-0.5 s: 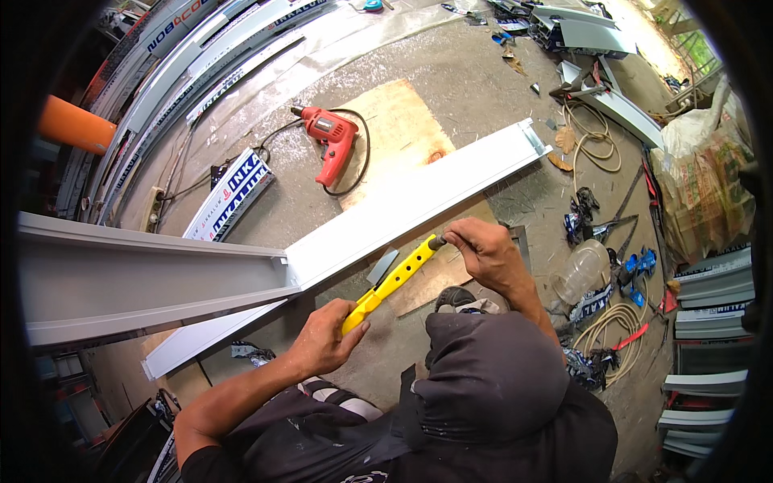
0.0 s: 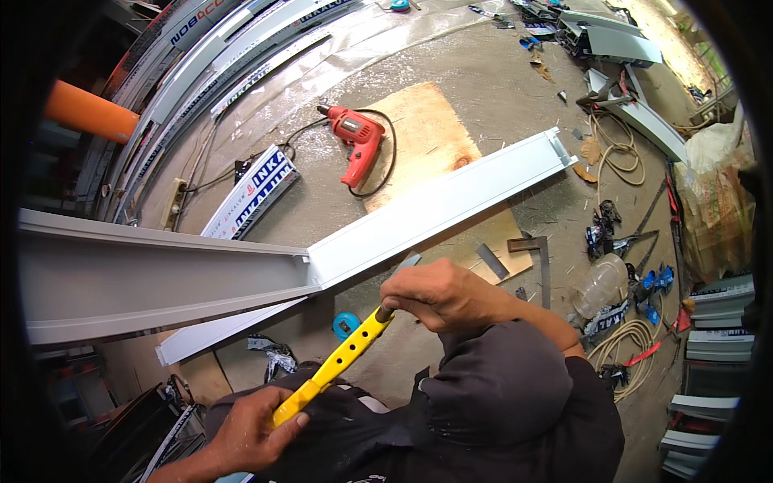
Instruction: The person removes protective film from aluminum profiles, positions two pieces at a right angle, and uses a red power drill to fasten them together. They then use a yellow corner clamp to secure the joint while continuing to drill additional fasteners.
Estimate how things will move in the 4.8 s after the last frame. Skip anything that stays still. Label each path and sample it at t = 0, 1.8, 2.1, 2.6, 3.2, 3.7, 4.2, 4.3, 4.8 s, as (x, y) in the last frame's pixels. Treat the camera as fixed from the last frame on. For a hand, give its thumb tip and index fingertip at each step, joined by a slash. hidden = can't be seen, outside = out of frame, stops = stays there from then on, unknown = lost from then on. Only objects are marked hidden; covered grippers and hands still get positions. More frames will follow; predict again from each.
yellow hand rivet gun: (342, 359) (345, 276) (343, 278) (344, 277) (343, 276) stops
left hand: (307, 422)/(296, 409) (317, 304)/(302, 266) (316, 307)/(301, 273) (314, 310)/(299, 278) (311, 313)/(297, 282) (308, 313)/(293, 283) (309, 315)/(294, 287) stops
right hand: (392, 309)/(392, 301) (352, 296)/(342, 293) (350, 299)/(339, 294) (352, 301)/(339, 293) (351, 302)/(340, 295) (317, 292)/(332, 302) (347, 287)/(343, 295) (338, 290)/(333, 305) (323, 293)/(331, 302)

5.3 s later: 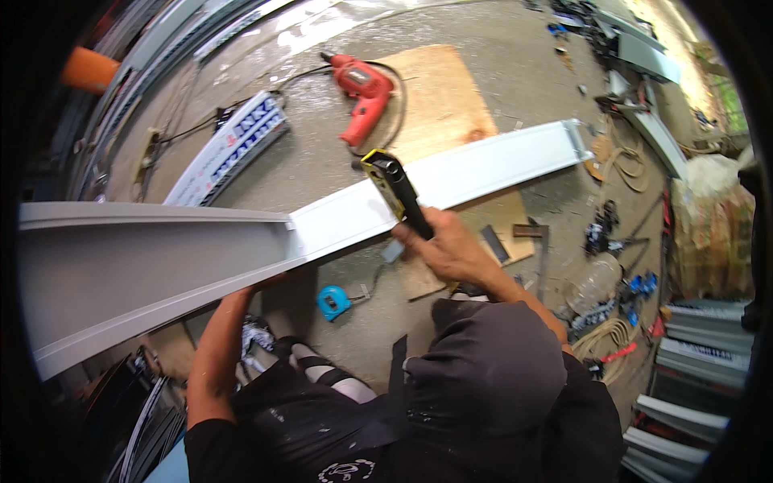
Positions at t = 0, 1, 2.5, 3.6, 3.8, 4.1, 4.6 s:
yellow hand rivet gun: (399, 196) (402, 252) (433, 262) (441, 241) (446, 226) (440, 232) (440, 232)
small metal rivet: hidden hidden (483, 229) (412, 174) (427, 159) (417, 170) (416, 171)
left hand: (292, 275)/(278, 246) (409, 294)/(408, 278) (420, 299)/(413, 270) (422, 280)/(419, 255) (398, 282)/(397, 220) (400, 288)/(403, 222) (394, 277)/(381, 270)
right hand: (395, 233)/(408, 234) (522, 223)/(521, 217) (495, 227)/(489, 220) (440, 289)/(408, 235) (438, 270)/(421, 220) (437, 274)/(419, 226) (434, 271)/(419, 226)

